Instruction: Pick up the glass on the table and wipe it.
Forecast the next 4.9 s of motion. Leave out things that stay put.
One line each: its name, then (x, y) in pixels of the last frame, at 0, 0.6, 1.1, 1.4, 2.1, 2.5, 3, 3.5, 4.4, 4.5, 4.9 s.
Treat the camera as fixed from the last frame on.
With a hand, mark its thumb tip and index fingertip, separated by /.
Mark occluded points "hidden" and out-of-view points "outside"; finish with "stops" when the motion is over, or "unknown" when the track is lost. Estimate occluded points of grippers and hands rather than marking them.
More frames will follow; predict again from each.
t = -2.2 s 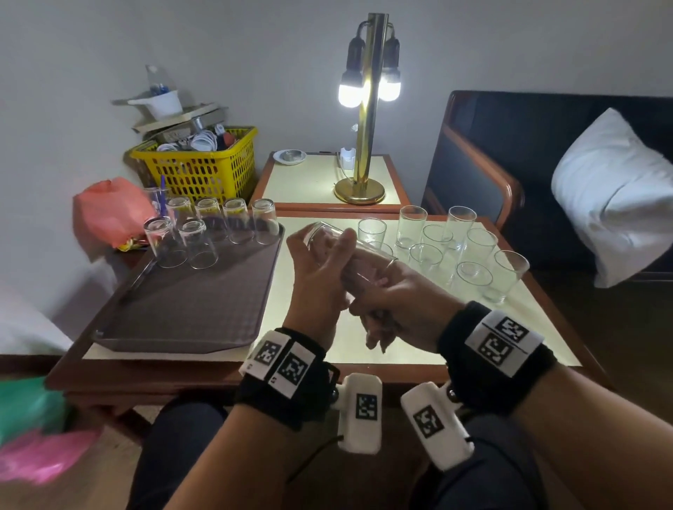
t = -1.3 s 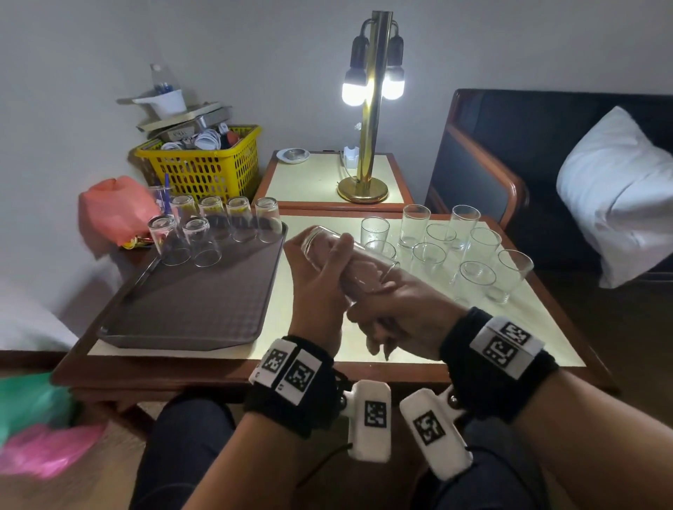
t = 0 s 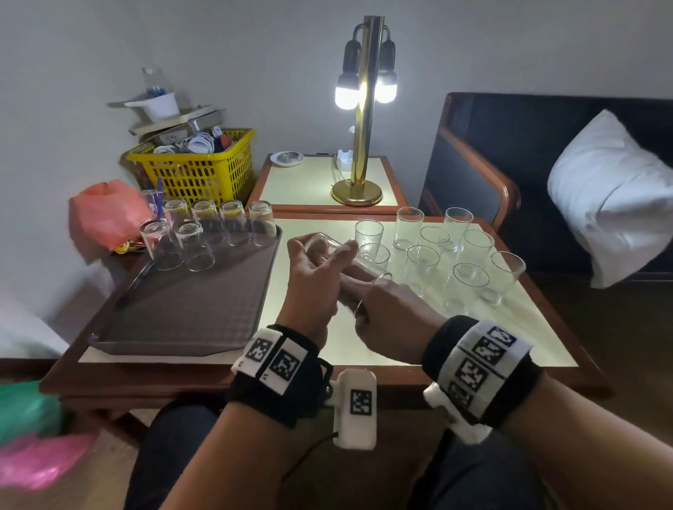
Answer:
clear drinking glass: (344, 269) (343, 262) (340, 258) (347, 258) (346, 250) (343, 257) (340, 258) (340, 254) (342, 259) (340, 256) (344, 260)
pinkish wiping cloth: (354, 283) (356, 283) (358, 286) (353, 269) (365, 281) (349, 271) (352, 275) (345, 269) (349, 271) stops
left hand: (352, 239)/(320, 239) (355, 240)/(324, 231) (351, 233)/(321, 229) (348, 234)/(324, 226) (361, 230)/(330, 222) (355, 228)/(321, 231) (351, 229)/(319, 230) (345, 225)/(316, 222) (345, 230)/(317, 229) stops
right hand: (357, 310)/(313, 272) (343, 317)/(317, 274) (335, 318)/(322, 288) (362, 295)/(315, 252) (343, 312)/(328, 277) (352, 301)/(316, 266) (351, 311)/(315, 272) (346, 300)/(304, 256) (354, 298)/(313, 258) (344, 301)/(307, 261) (360, 296)/(310, 252)

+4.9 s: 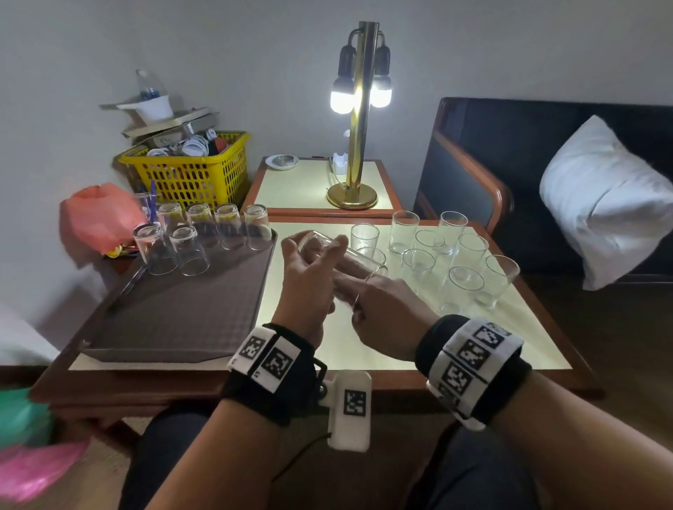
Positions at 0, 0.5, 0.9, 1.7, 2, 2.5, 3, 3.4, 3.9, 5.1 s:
pinkish wiping cloth: (348, 274) (343, 274) (348, 277) (358, 291) (354, 265) (350, 261) (351, 265) (353, 266) (346, 272) (358, 300)
left hand: (342, 232)/(313, 237) (334, 230)/(308, 236) (341, 234)/(315, 237) (349, 235)/(323, 235) (346, 223)/(323, 221) (346, 221)/(318, 216) (342, 222)/(318, 219) (347, 225)/(320, 228) (342, 231)/(315, 228) (350, 245)/(324, 241)
right hand: (356, 301)/(306, 258) (353, 303)/(306, 261) (352, 307)/(310, 258) (341, 319)/(317, 281) (357, 301)/(317, 251) (359, 298)/(314, 260) (354, 296)/(313, 257) (358, 297)/(319, 255) (356, 306)/(313, 271) (342, 319)/(323, 280)

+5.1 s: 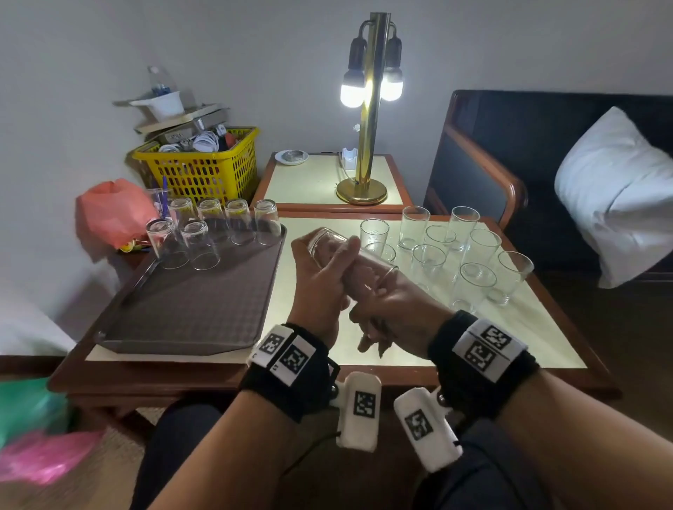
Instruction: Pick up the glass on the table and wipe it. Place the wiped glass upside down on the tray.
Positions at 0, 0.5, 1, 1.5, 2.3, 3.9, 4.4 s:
pinkish wiping cloth: (368, 294) (368, 294) (368, 294) (369, 290) (353, 283) hidden hidden
right hand: (352, 314)/(333, 274) (353, 313)/(332, 269) (353, 312)/(335, 284) (349, 308)/(327, 262) (348, 309)/(319, 257) unknown

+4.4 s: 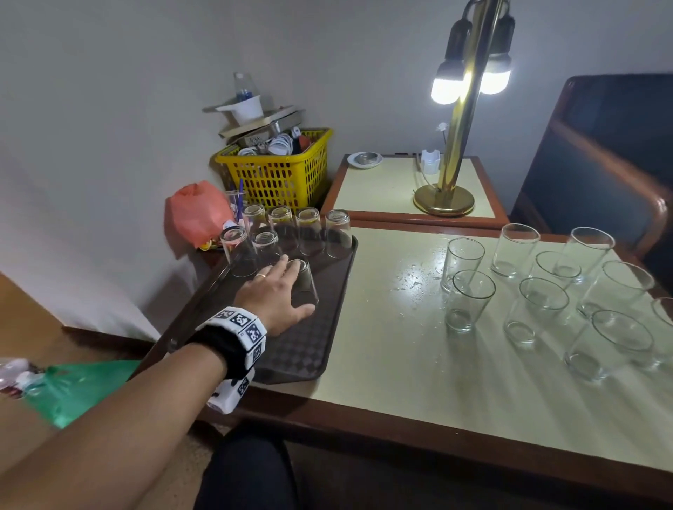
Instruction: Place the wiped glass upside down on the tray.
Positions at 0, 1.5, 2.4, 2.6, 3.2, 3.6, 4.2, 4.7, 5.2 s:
pinkish wiping cloth: hidden outside outside (637, 351) (509, 387) (525, 381) (561, 388) (542, 391) (530, 388)
clear drinking glass: (467, 301) (467, 301) (487, 342) (522, 361) (441, 353) (460, 352) (496, 378) (480, 371) (464, 355)

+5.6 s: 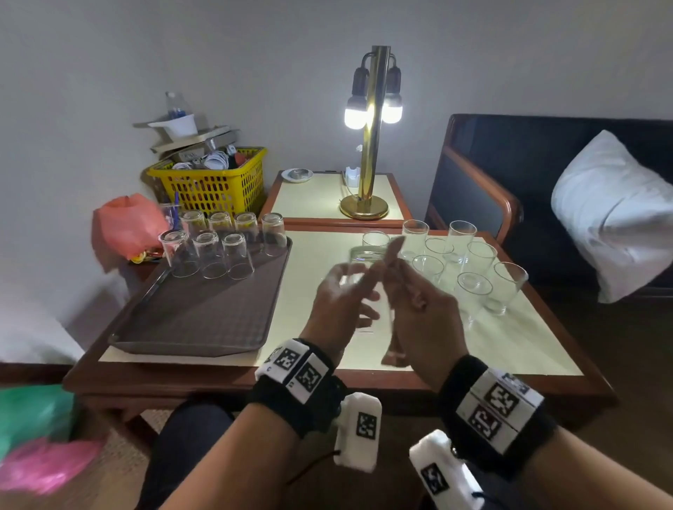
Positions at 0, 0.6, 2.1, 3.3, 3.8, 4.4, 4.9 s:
pinkish wiping cloth: (401, 294) (382, 293) (406, 282) (383, 293) (379, 293) (397, 290) (393, 293)
clear drinking glass: (370, 288) (347, 275) (375, 284) (350, 279) (345, 274) (362, 285) (356, 277)
left hand: (373, 259)/(371, 267) (350, 244)/(364, 259) (376, 258)/(373, 265) (342, 249)/(365, 264) (340, 243)/(360, 257) (356, 251)/(374, 270) (353, 246)/(366, 260)
right hand: (387, 278)/(384, 255) (372, 285)/(372, 256) (386, 272)/(388, 248) (369, 281)/(374, 252) (367, 285)/(367, 257) (382, 275)/(379, 255) (379, 279)/(379, 254)

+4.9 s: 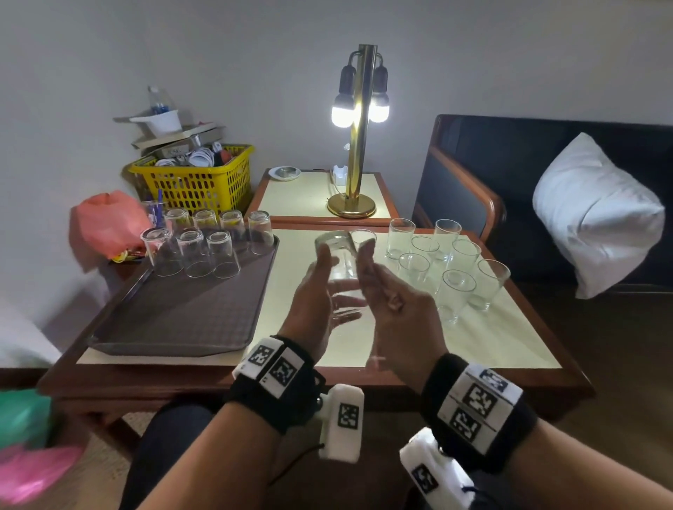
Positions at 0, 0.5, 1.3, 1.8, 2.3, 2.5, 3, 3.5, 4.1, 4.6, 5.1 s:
pinkish wiping cloth: (379, 290) (374, 290) (372, 295) (374, 291) (385, 288) (394, 275) (389, 279) (371, 286) (384, 271) (381, 276) (378, 282)
clear drinking glass: (342, 274) (338, 273) (338, 280) (337, 281) (352, 286) (366, 293) (360, 288) (338, 280) (355, 283) (346, 274) (346, 273)
left hand: (339, 243)/(352, 258) (338, 240)/(356, 256) (337, 250)/(357, 262) (343, 250)/(356, 263) (351, 256)/(355, 267) (367, 265)/(366, 274) (346, 257)/(364, 270) (327, 248)/(350, 262) (345, 249)/(358, 267) (338, 243)/(359, 261) (337, 240)/(361, 253)
right hand: (365, 276)/(365, 251) (363, 278)/(366, 253) (362, 283)/(364, 255) (363, 273)/(361, 250) (369, 270)/(369, 249) (380, 258)/(380, 242) (375, 262)/(375, 243) (358, 271)/(357, 249) (373, 256)/(374, 237) (371, 261)/(369, 238) (368, 263)/(369, 241)

